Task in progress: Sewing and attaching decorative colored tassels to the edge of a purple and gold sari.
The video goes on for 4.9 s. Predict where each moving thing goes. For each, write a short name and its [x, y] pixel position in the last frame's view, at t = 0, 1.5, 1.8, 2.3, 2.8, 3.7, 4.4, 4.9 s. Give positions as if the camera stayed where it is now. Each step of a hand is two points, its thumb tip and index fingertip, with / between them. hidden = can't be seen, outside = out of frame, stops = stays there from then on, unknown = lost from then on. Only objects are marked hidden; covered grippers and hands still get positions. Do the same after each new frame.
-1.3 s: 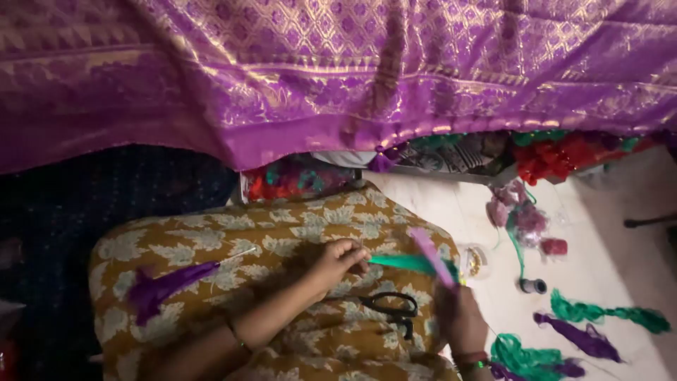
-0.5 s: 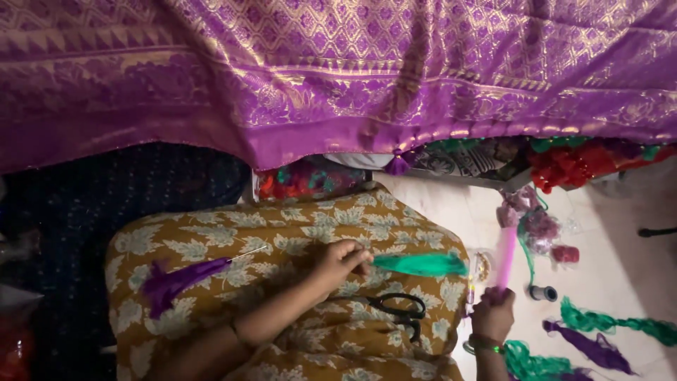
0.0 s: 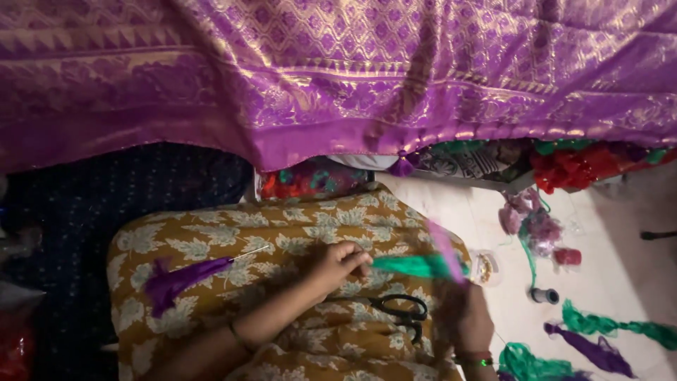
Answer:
green silk thread bundle: [413, 266] [337, 218] hidden hidden hidden hidden [470, 232] hidden
pink plastic comb: [447, 254] [485, 259] [389, 307] [373, 309] [423, 267] stops
black-handled scissors: [387, 307] [387, 307] [397, 306] [410, 304] [421, 302] hidden [408, 290] [408, 290]
purple and gold sari: [353, 72] [353, 72] [353, 72] [353, 72] [353, 72] [353, 72] [332, 93] [326, 96]
left hand: [364, 257]/[368, 262] [298, 186]/[307, 186] [272, 181]/[280, 183] [241, 181]/[250, 179] [241, 178]/[246, 178] [348, 243]/[349, 239] [363, 215]/[357, 185] [373, 194]/[382, 202]
right hand: [463, 293]/[458, 289] [479, 292]/[476, 285] [417, 316]/[410, 301] [375, 313]/[364, 290] [435, 312]/[440, 307] [361, 251]/[354, 232] [566, 203]/[567, 190] [397, 203]/[398, 195]

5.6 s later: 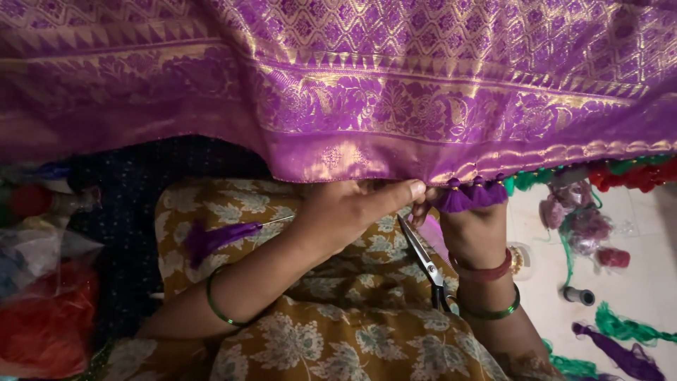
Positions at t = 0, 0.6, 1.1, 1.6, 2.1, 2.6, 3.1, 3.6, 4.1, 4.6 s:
green silk thread bundle: hidden [397, 214] [412, 198] [428, 181] [410, 184] [527, 99] [523, 255] [405, 181] [395, 201] [384, 198]
purple and gold sari: [358, 74] [387, 52] [399, 36] [398, 45] [382, 59] [362, 68] [365, 68] [373, 64] [387, 42] [413, 48]
left hand: [413, 190]/[421, 187] [411, 176]/[420, 180] [428, 175]/[436, 172] [421, 164]/[432, 163] [418, 150]/[429, 145] [410, 140]/[431, 137] [403, 175]/[415, 167] [405, 174]/[419, 176] [400, 161]/[403, 163] [429, 157]/[428, 165]
right hand: [431, 195]/[434, 185] [429, 199]/[436, 185] [453, 181]/[462, 181] [482, 150]/[499, 149] [481, 141]/[499, 138] unknown

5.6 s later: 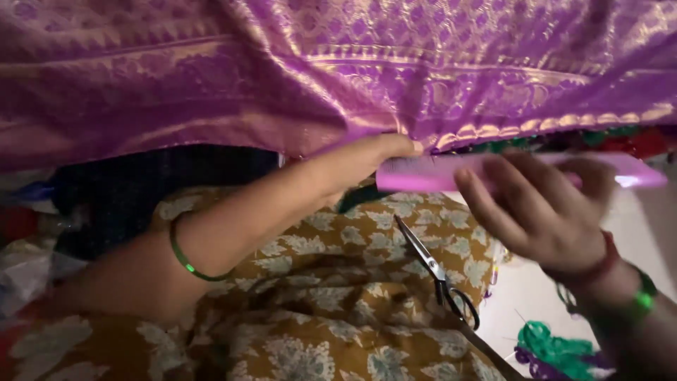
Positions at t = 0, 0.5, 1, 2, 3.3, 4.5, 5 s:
green silk thread bundle: [362, 196] [400, 178] [406, 172] hidden [395, 195] hidden hidden
pink plastic comb: [508, 173] [481, 200] [392, 262] [377, 272] stops
purple and gold sari: [355, 66] [373, 56] [381, 53] [382, 47] [362, 53] [356, 41] [367, 50]
left hand: [418, 154]/[420, 167] [417, 155]/[422, 170] [407, 183]/[417, 185] [420, 173]/[422, 164] [420, 166]/[407, 162] [422, 145]/[411, 137] [423, 151]/[418, 135]
right hand: [467, 195]/[455, 186] [456, 204]/[447, 195] [404, 264]/[399, 235] [431, 155]/[425, 143] [404, 205]/[399, 196] [549, 40]/[533, 48] unknown

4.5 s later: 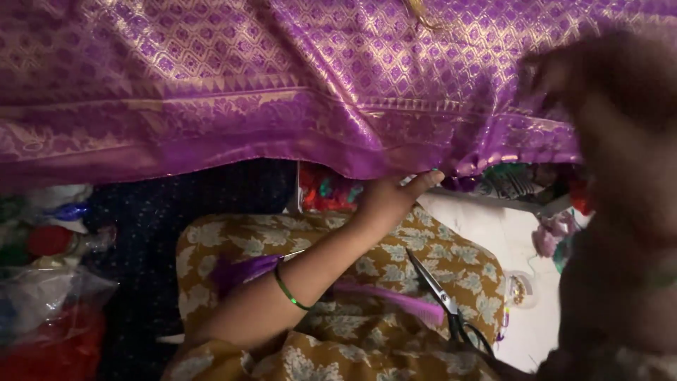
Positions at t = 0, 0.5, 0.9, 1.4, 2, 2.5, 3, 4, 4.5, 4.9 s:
green silk thread bundle: hidden hidden hidden [413, 212] hidden hidden [406, 224] hidden hidden [403, 187]
purple and gold sari: [381, 89] [391, 98] [399, 92] [399, 89] [375, 96] [370, 97] [385, 96] [392, 92] [395, 86] [402, 82]
left hand: [438, 179]/[427, 171] [439, 184]/[434, 170] [439, 188]/[439, 183] [423, 175]/[430, 178] [423, 192]/[425, 195] [430, 187]/[431, 194] [434, 184]/[442, 192] [431, 200]/[418, 199] [416, 185]/[418, 179] [418, 177]/[421, 165]

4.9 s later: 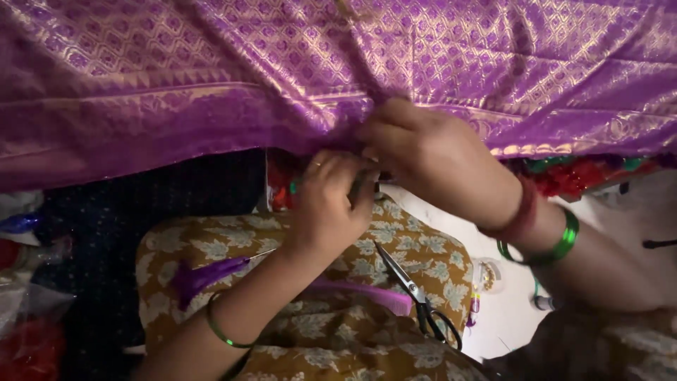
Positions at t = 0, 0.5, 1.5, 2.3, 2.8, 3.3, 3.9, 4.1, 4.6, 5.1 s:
green silk thread bundle: [355, 190] [353, 210] [354, 205] [357, 199] [358, 194] [371, 210] [382, 176] [379, 180] hidden hidden
purple and gold sari: [345, 80] [335, 88] [351, 87] [337, 92] [341, 98] [339, 103] [336, 93] [334, 93] stops
thin gold thread strand: hidden [387, 193] [384, 187] [384, 183] [384, 180] [383, 180] [386, 181] [387, 182] [389, 188] [392, 193]
left hand: [370, 179]/[372, 166] [369, 190]/[370, 185] [373, 193]/[374, 186] [364, 191]/[366, 183] [382, 193]/[378, 183] [380, 198]/[364, 194] [389, 200]/[389, 196] [388, 198]/[391, 192] [392, 203]/[393, 200] [382, 197]/[378, 195]
right hand: [383, 154]/[372, 144] [411, 193]/[403, 187] [398, 194]/[394, 184] [381, 171]/[373, 159] [398, 182]/[393, 180] [393, 180]/[392, 182] [392, 180]/[393, 179] [401, 196]/[400, 188] [411, 196]/[404, 178] [394, 191]/[388, 183]

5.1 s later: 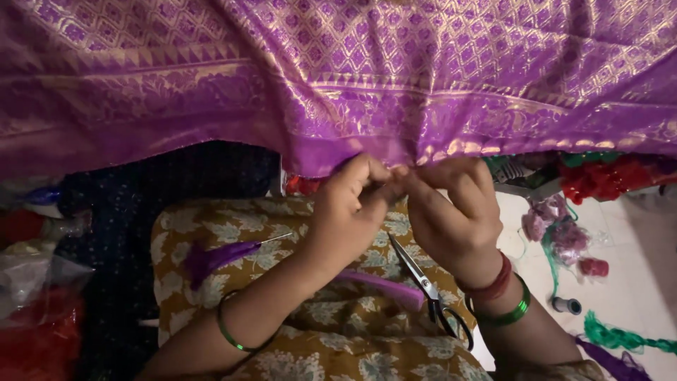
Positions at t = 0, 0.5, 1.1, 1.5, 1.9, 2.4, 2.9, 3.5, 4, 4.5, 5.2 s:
green silk thread bundle: hidden hidden [404, 176] [401, 179] [398, 183] [394, 189] [394, 189] [394, 189] [394, 189] [394, 189] hidden
purple and gold sari: [353, 76] [352, 81] [362, 84] [364, 83] [364, 80] [364, 83] [364, 79] [355, 73] [364, 69] stops
thin gold thread strand: [410, 182] [413, 189] [409, 179] [414, 182] [419, 185] [411, 173] [396, 167] [401, 163] [403, 168] [418, 180] hidden
left hand: [399, 186]/[395, 183] [406, 189]/[404, 186] [408, 209]/[410, 197] [415, 188]/[426, 168] [391, 176]/[408, 149] [387, 175]/[389, 164] [378, 162]/[382, 157] [380, 166]/[403, 138] [397, 169]/[394, 166] [410, 169]/[401, 168] [404, 173]/[402, 168]
right hand: [412, 180]/[407, 170] [421, 194]/[422, 179] [417, 188]/[418, 185] [424, 196]/[426, 188] [428, 180]/[430, 171] [428, 172]/[427, 166] [431, 188]/[409, 170] [428, 173]/[421, 164] [435, 181]/[420, 166] [423, 187]/[419, 174] [419, 173]/[429, 143]

